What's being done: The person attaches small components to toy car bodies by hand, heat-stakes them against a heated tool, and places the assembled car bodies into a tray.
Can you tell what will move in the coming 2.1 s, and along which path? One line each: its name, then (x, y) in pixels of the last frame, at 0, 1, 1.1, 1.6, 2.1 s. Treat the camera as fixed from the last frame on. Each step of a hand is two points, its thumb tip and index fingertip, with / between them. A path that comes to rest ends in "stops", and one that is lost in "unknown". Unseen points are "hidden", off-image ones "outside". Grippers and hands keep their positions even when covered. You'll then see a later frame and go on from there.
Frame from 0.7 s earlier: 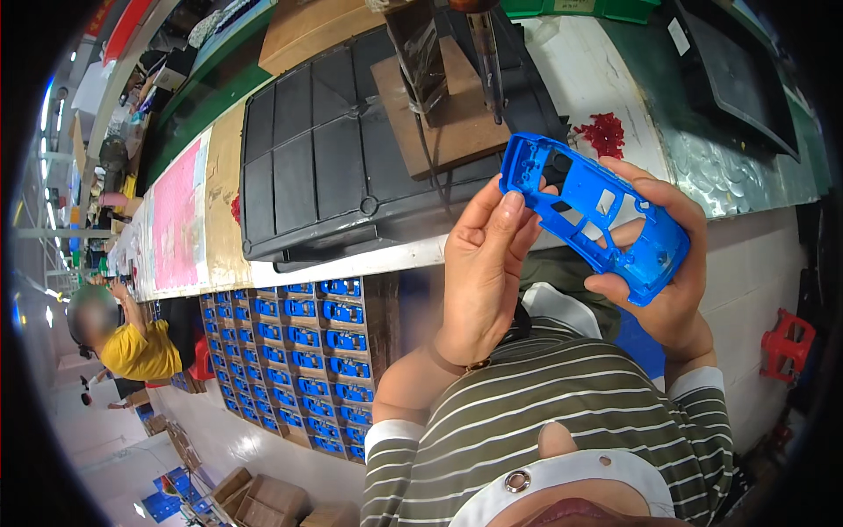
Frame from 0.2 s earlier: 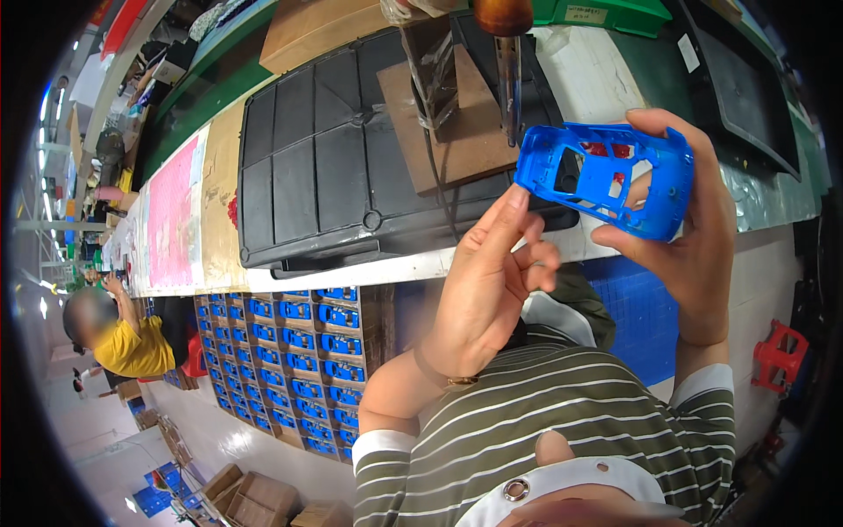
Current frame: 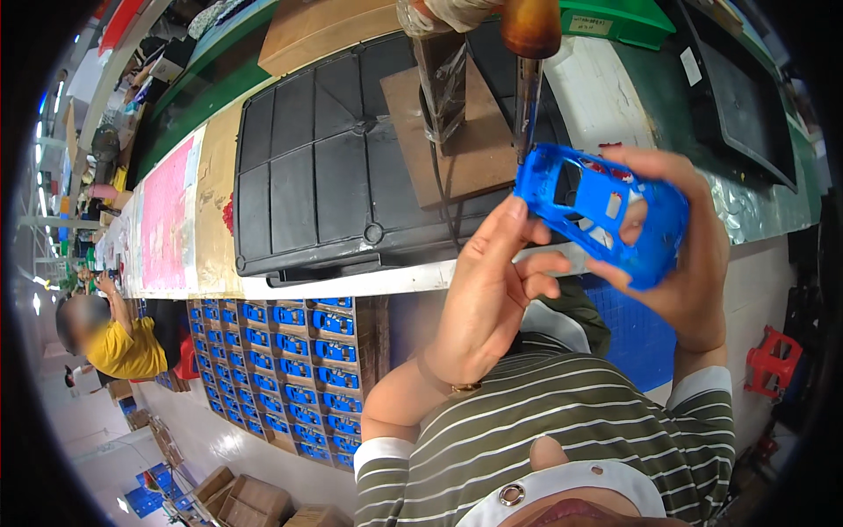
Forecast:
blue toy car body: (605, 212) (599, 191) (601, 192) (598, 192) (595, 195)
left hand: (515, 208)/(547, 203) (496, 183)/(528, 176) (496, 183)/(528, 173) stops
right hand: (603, 264)/(640, 165) (580, 246)/(626, 124) (579, 250)/(630, 122) (571, 258)/(626, 123) (580, 237)/(623, 121)

